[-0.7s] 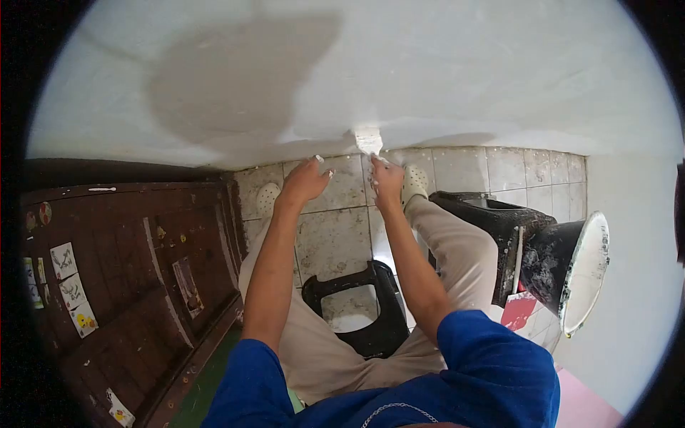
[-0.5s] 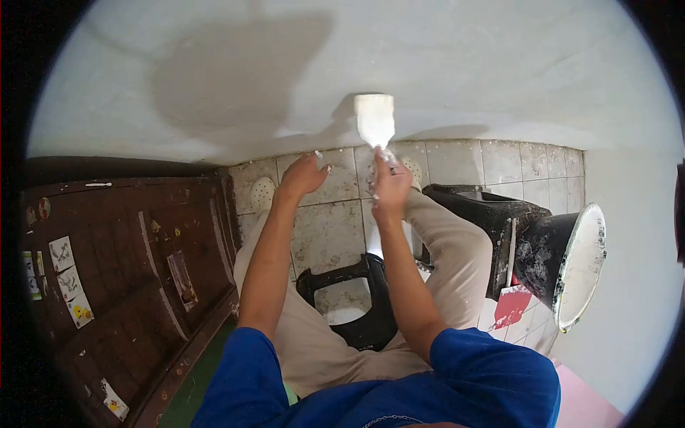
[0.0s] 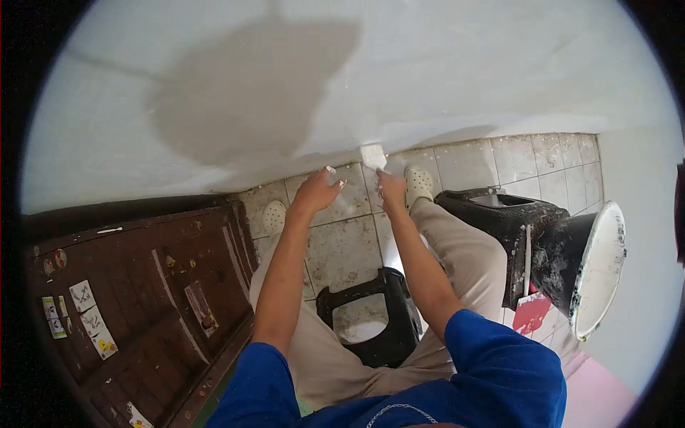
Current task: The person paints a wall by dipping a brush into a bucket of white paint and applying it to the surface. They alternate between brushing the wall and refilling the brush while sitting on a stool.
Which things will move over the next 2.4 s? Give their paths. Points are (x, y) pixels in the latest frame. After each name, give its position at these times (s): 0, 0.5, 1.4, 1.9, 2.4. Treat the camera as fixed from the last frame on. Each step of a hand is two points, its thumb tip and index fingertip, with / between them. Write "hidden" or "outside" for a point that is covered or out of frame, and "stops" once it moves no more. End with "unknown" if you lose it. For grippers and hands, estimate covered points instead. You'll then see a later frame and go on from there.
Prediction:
white paint-covered brush: (375, 159) (375, 153) (384, 151) (398, 147) (384, 160)
left hand: (342, 183)/(330, 174) (356, 180)/(343, 172) (345, 184)/(333, 177) stops
right hand: (376, 171)/(377, 179) (378, 168)/(377, 178) (385, 171)/(386, 182) (402, 157)/(402, 167) (385, 170)/(385, 176)

